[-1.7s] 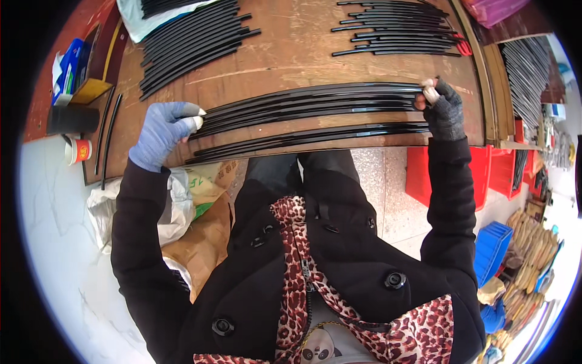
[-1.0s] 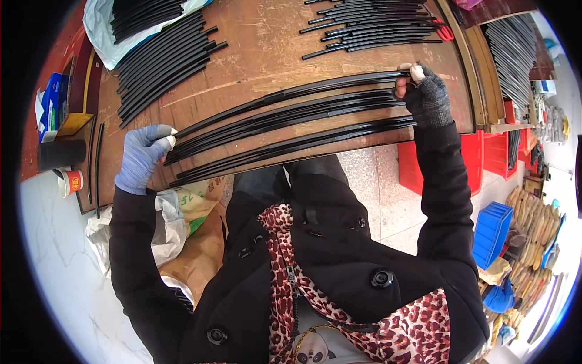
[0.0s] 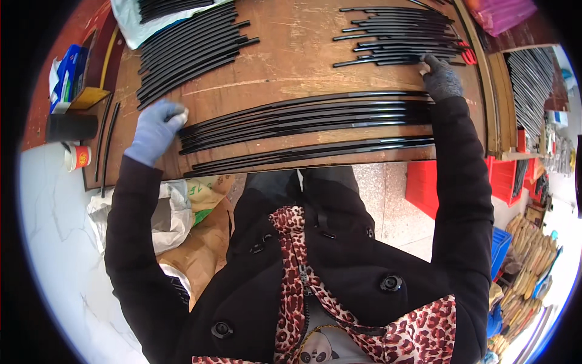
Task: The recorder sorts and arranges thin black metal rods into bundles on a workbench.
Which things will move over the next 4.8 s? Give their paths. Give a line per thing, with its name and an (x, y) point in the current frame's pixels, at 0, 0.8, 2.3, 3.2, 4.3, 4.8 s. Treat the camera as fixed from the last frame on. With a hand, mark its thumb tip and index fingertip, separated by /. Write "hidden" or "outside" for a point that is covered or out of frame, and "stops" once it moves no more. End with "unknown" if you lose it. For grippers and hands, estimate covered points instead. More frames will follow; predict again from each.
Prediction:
black tube: hidden (211, 92) (224, 131) (214, 135) (250, 134) (248, 147)
thin black rod: (396, 60) (393, 77) (356, 106) (346, 108) (384, 115) (377, 120)
left hand: (180, 119)/(182, 113) (194, 108)/(201, 94) (219, 141)/(226, 126) (211, 140)/(213, 126) (180, 158)/(182, 151) (184, 144)/(184, 138)
right hand: (428, 73)/(427, 58) (395, 91)/(383, 70) (433, 101)/(424, 93) (422, 107)/(409, 100) (458, 119)/(458, 112) (453, 108)/(453, 103)

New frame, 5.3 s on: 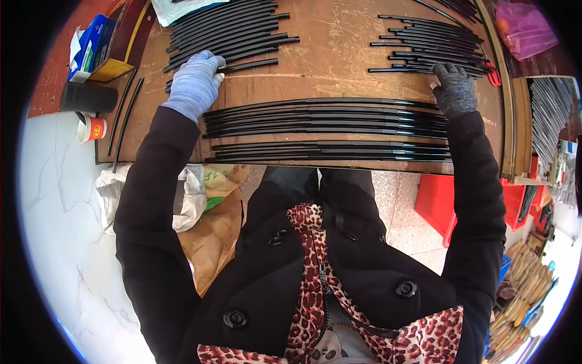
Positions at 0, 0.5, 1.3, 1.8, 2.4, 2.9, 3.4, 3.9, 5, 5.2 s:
black tube: (221, 70) (238, 91) (255, 113) (257, 109) (264, 116) (249, 124) (240, 121) (248, 121) (272, 93) (273, 85)
thin black rod: (429, 70) (420, 86) (411, 110) (405, 112) (394, 111) (362, 130) (373, 122) (379, 126) (419, 98) (418, 93)
left hand: (212, 76)/(217, 64) (228, 103)/(231, 86) (246, 123)/(257, 111) (248, 117)/(255, 104) (252, 126)/(261, 116) (280, 129)/(287, 117) (235, 129)/(238, 122) (237, 138)/(242, 130) (203, 112)/(207, 101) (202, 105)/(206, 96)
right hand: (439, 84)/(435, 68) (429, 96)/(419, 76) (423, 119)/(422, 107) (422, 123)/(421, 107) (465, 107)/(461, 99) (385, 132)/(377, 121) (444, 129)/(435, 121) (445, 133)/(440, 123) (482, 110)/(481, 107) (481, 107)/(479, 102)

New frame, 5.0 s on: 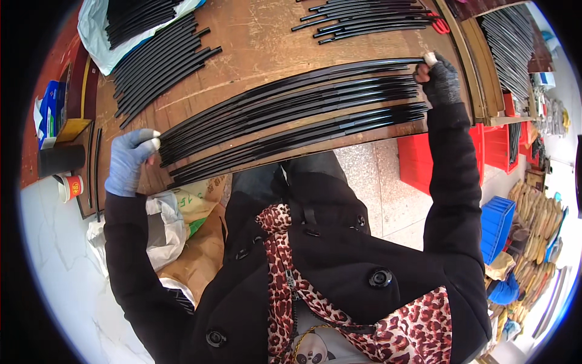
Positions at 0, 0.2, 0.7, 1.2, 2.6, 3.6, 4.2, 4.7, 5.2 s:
thin black rod: (355, 66) (357, 62) (333, 74) (333, 74) hidden hidden hidden hidden hidden
black tube: hidden hidden (159, 89) (164, 102) (193, 132) (197, 128) (241, 100) (250, 88) (234, 92)
thin black rod: hidden hidden (374, 30) (362, 44) (324, 86) (323, 90) (357, 76) (395, 63) (361, 66)
left hand: (155, 145)/(156, 134) (154, 138)/(156, 129) (154, 125)/(154, 120) (158, 108)/(159, 93) (197, 134)/(199, 122) (191, 138)/(195, 131) (191, 128)/(197, 118) (149, 135)/(155, 126) (151, 135)/(153, 126)
right hand: (431, 59)/(428, 56) (431, 57)/(427, 53) (393, 41)/(393, 29) (380, 54)/(363, 36) (394, 74)/(384, 65) (399, 77)/(386, 72) (414, 70)/(405, 65) (442, 61)/(439, 57) (405, 56)/(402, 48)

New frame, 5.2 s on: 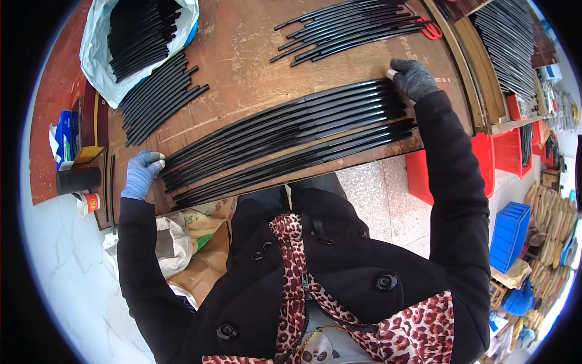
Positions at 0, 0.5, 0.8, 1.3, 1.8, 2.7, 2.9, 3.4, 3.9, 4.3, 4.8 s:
black tube: (223, 126) (203, 134) stops
thin black rod: (341, 88) (316, 89) stops
black tube: hidden (166, 116) (166, 117) (174, 123) (197, 136) (194, 152) (199, 153) (190, 153) (182, 163) (188, 160) (184, 162)
thin black rod: hidden (375, 51) (373, 54) (344, 81) (332, 97) (311, 96) (335, 96) (310, 106) (295, 121) (302, 113) (308, 112)
left hand: (158, 162)/(159, 154) (160, 138)/(160, 128) (166, 135)/(166, 124) (169, 132)/(168, 119) (187, 149)/(189, 133) (185, 161)/(190, 149) (186, 165)/(193, 151) (187, 160)/(188, 150) (209, 153)/(211, 142) (179, 166)/(182, 156) (175, 172)/(176, 161)
right hand: (393, 69)/(390, 60) (374, 51)/(368, 41) (373, 59)/(361, 46) (330, 86)/(314, 68) (323, 105)/(310, 92) (405, 59)/(400, 39) (417, 76)/(408, 67) (378, 90)/(371, 85) (295, 127)/(289, 115) (372, 96)/(367, 93) (388, 96)/(379, 94)

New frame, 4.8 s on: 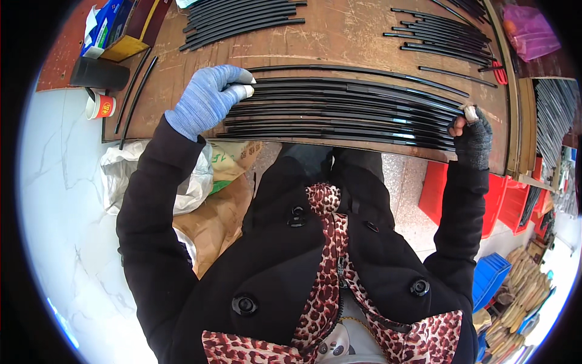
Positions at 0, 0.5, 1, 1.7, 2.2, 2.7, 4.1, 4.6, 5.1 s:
black tube: (264, 86) (272, 82) (306, 85) hidden hidden hidden hidden hidden hidden
thin black rod: (398, 95) (399, 96) (414, 96) hidden hidden hidden hidden hidden hidden
black tube: hidden hidden (243, 28) (243, 28) (239, 39) (268, 57) (289, 82) (274, 89) (260, 87)
thin black rod: (459, 76) (459, 76) (459, 76) (459, 76) (459, 73) (437, 92) (409, 99) (401, 105) (387, 94)
left hand: (245, 93)/(252, 81) (253, 86)/(259, 75) (238, 92)/(245, 88) (220, 70)/(224, 63) (227, 44)/(233, 33) (253, 69)/(260, 57) (274, 88)/(281, 78) (304, 94)/(310, 84) (247, 90)/(252, 84)
right hand: (471, 113)/(465, 109) (470, 117)/(465, 111) (473, 114)/(469, 109) (477, 101)/(481, 93) (471, 88)/(463, 69) (442, 107)/(439, 89) (470, 110)/(460, 103) (404, 109)/(400, 92) (453, 108)/(444, 98)

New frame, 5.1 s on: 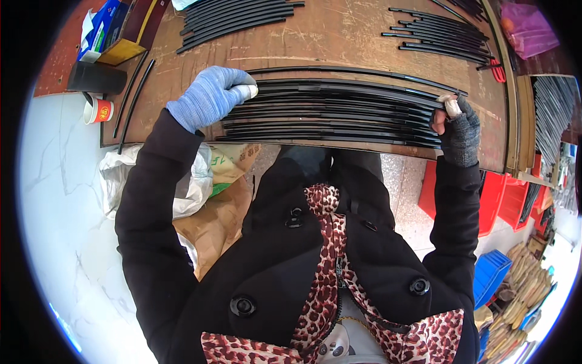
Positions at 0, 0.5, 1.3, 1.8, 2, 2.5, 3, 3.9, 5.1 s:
black tube: (259, 89) (256, 87) (261, 87) (290, 88) (292, 90) hidden hidden hidden hidden
thin black rod: (387, 95) (385, 94) (387, 97) (421, 105) (418, 104) hidden hidden hidden hidden
black tube: hidden hidden hidden hidden hidden (231, 30) (231, 31) (262, 64) (262, 88)
thin black rod: hidden hidden hidden hidden hidden (443, 55) (444, 63) (421, 93) (394, 106)
left hand: (246, 92)/(251, 86) (245, 90)/(252, 79) (246, 89)/(254, 81) (214, 92)/(219, 92) (217, 94)/(221, 92) (224, 63)/(228, 57) (226, 43)/(229, 28) (261, 69)/(269, 58) (304, 94)/(317, 81)
right hand: (453, 107)/(444, 97) (453, 107)/(445, 102) (456, 109)/(448, 103) (491, 119)/(488, 116) (487, 116)/(485, 113) (454, 68)/(453, 52) (450, 68)/(443, 49) (423, 98)/(416, 82) (390, 104)/(378, 93)

